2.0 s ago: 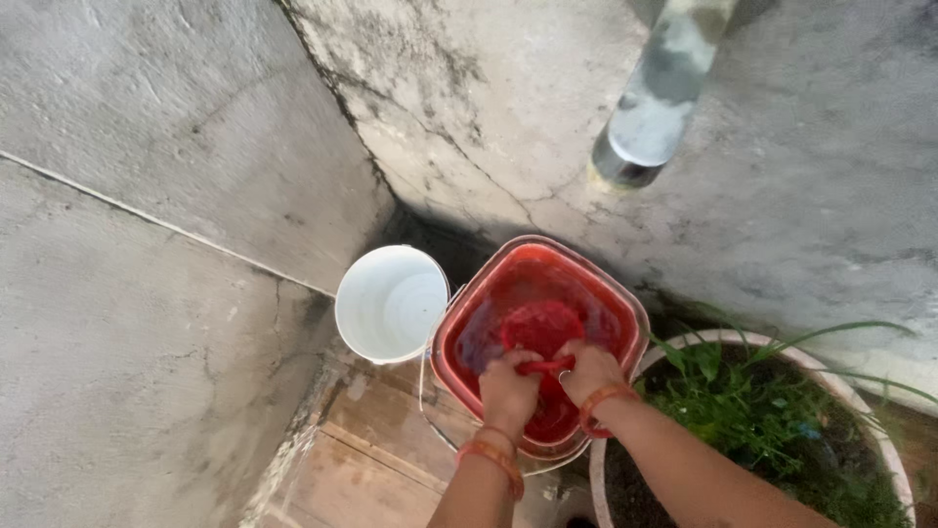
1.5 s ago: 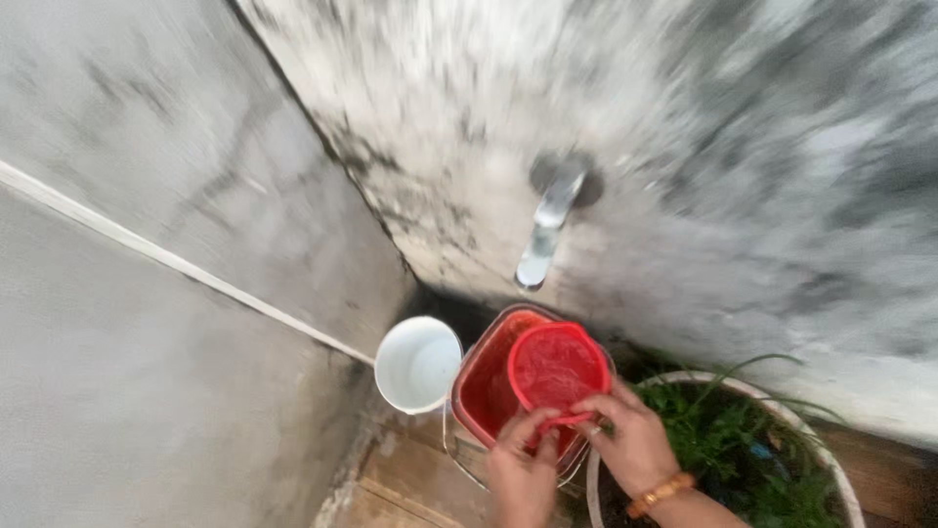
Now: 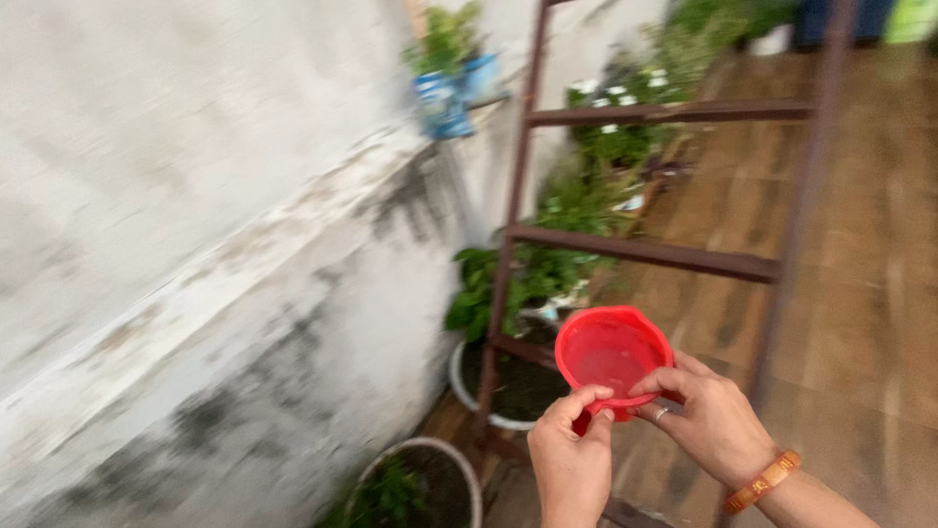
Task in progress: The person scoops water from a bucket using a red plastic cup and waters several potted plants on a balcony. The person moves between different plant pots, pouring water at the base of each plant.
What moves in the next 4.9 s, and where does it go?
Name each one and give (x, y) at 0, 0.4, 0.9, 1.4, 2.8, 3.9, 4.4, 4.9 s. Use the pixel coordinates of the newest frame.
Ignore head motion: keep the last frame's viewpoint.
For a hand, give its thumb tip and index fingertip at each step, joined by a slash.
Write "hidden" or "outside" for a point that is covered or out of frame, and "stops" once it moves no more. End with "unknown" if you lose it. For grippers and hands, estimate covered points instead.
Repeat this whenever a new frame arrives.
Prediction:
red plastic cup with handle: (613, 359) outside outside outside (895, 60) (763, 23) (704, 14) (659, 13)
left hand: (606, 411)/(603, 387) outside outside outside (893, 83)/(889, 77) (769, 31)/(764, 29) (711, 17)/(707, 16) (667, 15)/(663, 14)
right hand: (635, 410)/(636, 389) outside outside outside (923, 70)/(916, 62) (775, 30)/(771, 27) (715, 22)/(710, 21) (668, 18)/(663, 16)

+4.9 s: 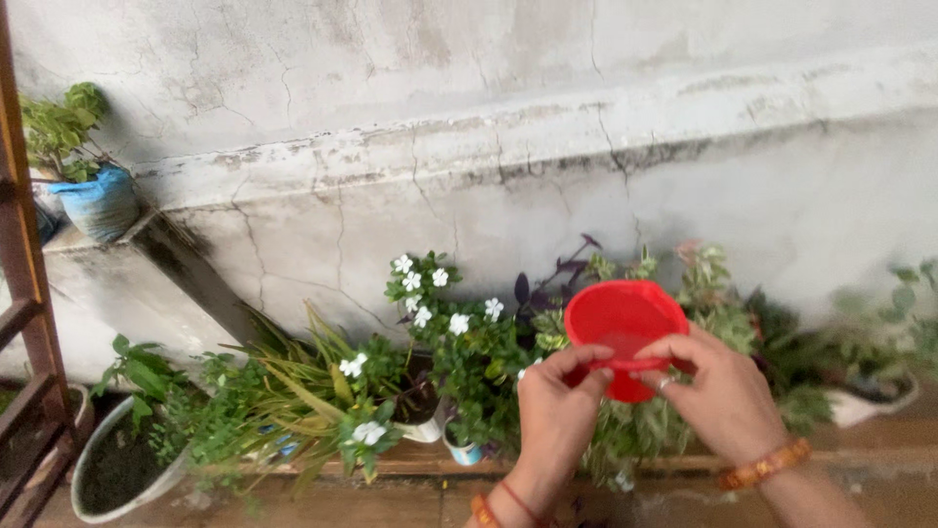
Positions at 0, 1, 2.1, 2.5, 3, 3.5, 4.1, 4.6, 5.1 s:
red plastic cup with handle: (626, 336) (659, 249) (700, 228) (697, 229) (757, 242) (764, 243) (745, 240) (725, 249) (722, 254)
left hand: (607, 370)/(611, 352) (621, 254)/(605, 245) (653, 232)/(654, 233) (638, 229)/(640, 228) (644, 221)/(644, 221) (662, 203)/(663, 203) (662, 197)/(664, 197) (653, 200)/(655, 202) (668, 195)/(672, 199)
right hand: (650, 376)/(644, 353) (673, 284)/(686, 274) (696, 248)/(730, 237) (706, 246)/(725, 244) (771, 269)/(787, 260) (780, 267)/(794, 260) (753, 263)/(774, 254) (740, 273)/(757, 263) (733, 274)/(752, 264)

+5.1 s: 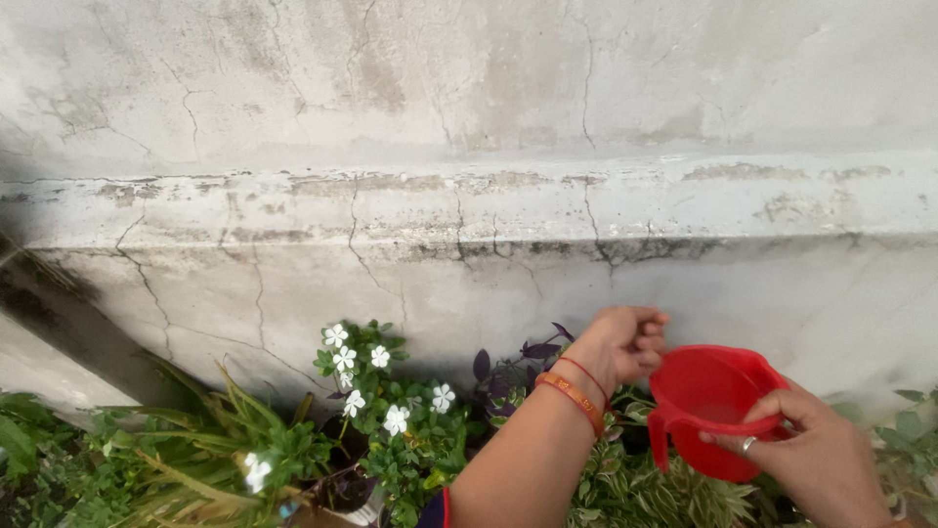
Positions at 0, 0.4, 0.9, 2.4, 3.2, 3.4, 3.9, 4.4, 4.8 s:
red plastic cup with handle: (717, 408) (713, 407) (702, 405) (683, 410) (657, 392) (664, 372) (655, 366) (649, 376) (667, 376)
left hand: (654, 310)/(658, 320) (665, 321)/(670, 332) (651, 319)/(656, 329) (605, 338)/(614, 344) (584, 336)/(583, 337) (580, 333)/(575, 336) (575, 331)/(571, 337) (564, 327)/(560, 332) (566, 324)/(565, 330)
right hand: (729, 440)/(754, 433) (724, 434)/(747, 428) (708, 436)/(739, 434) (684, 450)/(720, 432) (670, 425)/(686, 414) (670, 408)/(689, 401) (660, 400)/(676, 390) (658, 409)/(669, 399) (669, 408)/(691, 399)

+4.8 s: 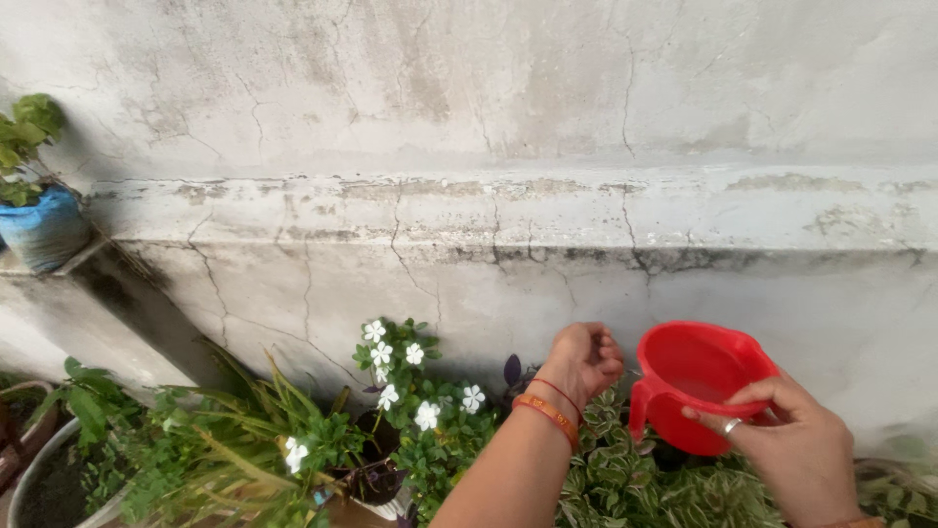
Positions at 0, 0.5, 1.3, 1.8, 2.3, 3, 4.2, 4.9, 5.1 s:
red plastic cup with handle: (705, 384) (729, 388) (740, 400) (741, 400) (751, 401) (803, 424) outside outside outside
left hand: (601, 330)/(600, 335) (629, 337)/(628, 345) (644, 349)/(643, 360) (641, 358)/(638, 365) (628, 358)/(637, 365) (718, 348)/(726, 356) (837, 369)/(831, 370) (927, 364)/(931, 373) (926, 363)/(928, 370)
right hand: (705, 417)/(730, 410) (733, 422)/(748, 415) (739, 432)/(762, 433) (752, 433)/(767, 422) (759, 436)/(779, 431) (802, 466)/(845, 457) outside outside outside

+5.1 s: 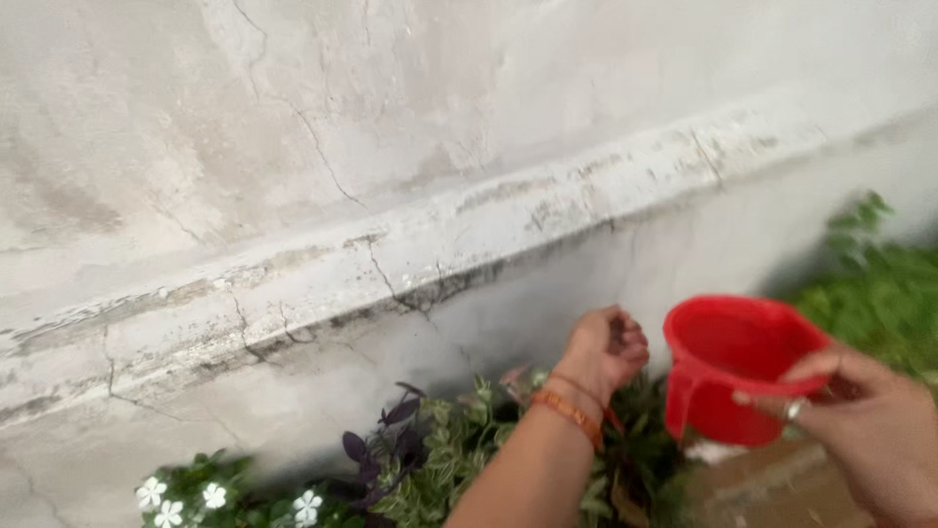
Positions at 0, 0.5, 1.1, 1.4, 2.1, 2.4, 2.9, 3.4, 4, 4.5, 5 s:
red plastic cup with handle: (743, 365) (739, 335) (772, 340) (763, 347) (718, 351) (715, 357) (711, 354) (703, 346) (717, 322) (715, 322) (727, 317)
left hand: (622, 312)/(622, 319) (634, 315)/(635, 319) (661, 295)/(675, 300) (639, 297)/(651, 298) (615, 313)/(625, 316) (616, 312)/(629, 315) (621, 317)/(629, 325) (622, 318)/(627, 319) (634, 314)/(634, 319) (623, 319)/(627, 326) (634, 325)/(633, 333)
right hand: (761, 398)/(783, 389) (763, 365)/(779, 349) (796, 374)/(813, 358) (790, 381)/(810, 367) (737, 379)/(755, 351) (747, 381)/(748, 356) (739, 378)/(747, 357) (723, 377)/(739, 355) (744, 341)/(750, 329) (745, 339)/(746, 329) (744, 341)/(757, 326)

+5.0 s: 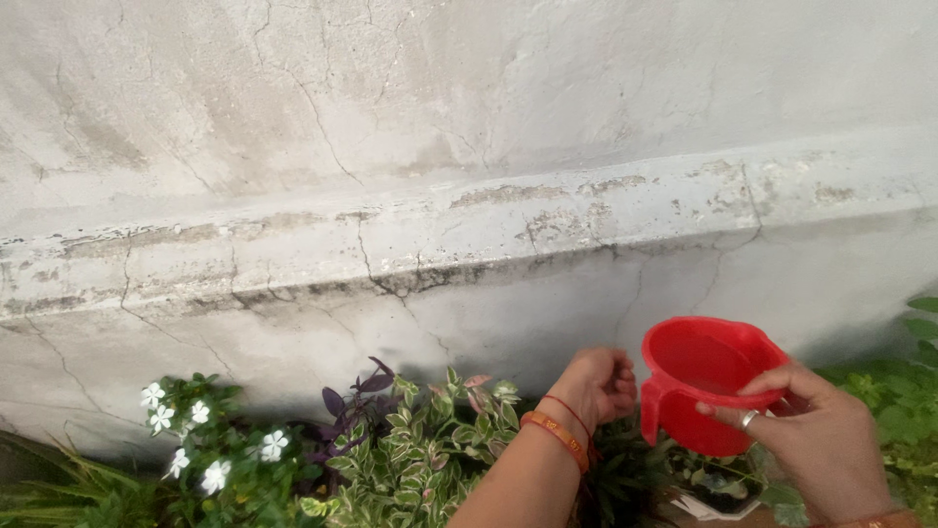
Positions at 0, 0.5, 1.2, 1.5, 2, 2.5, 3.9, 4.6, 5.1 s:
red plastic cup with handle: (712, 381) (722, 383) (724, 385) (736, 395) (731, 405) (715, 413) (823, 420) (781, 418) (733, 415)
left hand: (627, 358)/(620, 366) (632, 349)/(629, 360) (633, 349)/(634, 360) (636, 347)/(650, 351) (636, 339)/(648, 341) (636, 351)/(646, 361) (711, 359)/(705, 374) (655, 315)/(655, 322) (630, 335)/(631, 346)
right hand: (723, 413)/(743, 401) (733, 413)/(753, 402) (742, 419)/(753, 408) (761, 430)/(771, 414) (761, 440)/(767, 420) (715, 457)/(748, 445) (845, 452)/(859, 441) (803, 452)/(822, 438) (756, 440)/(773, 437)

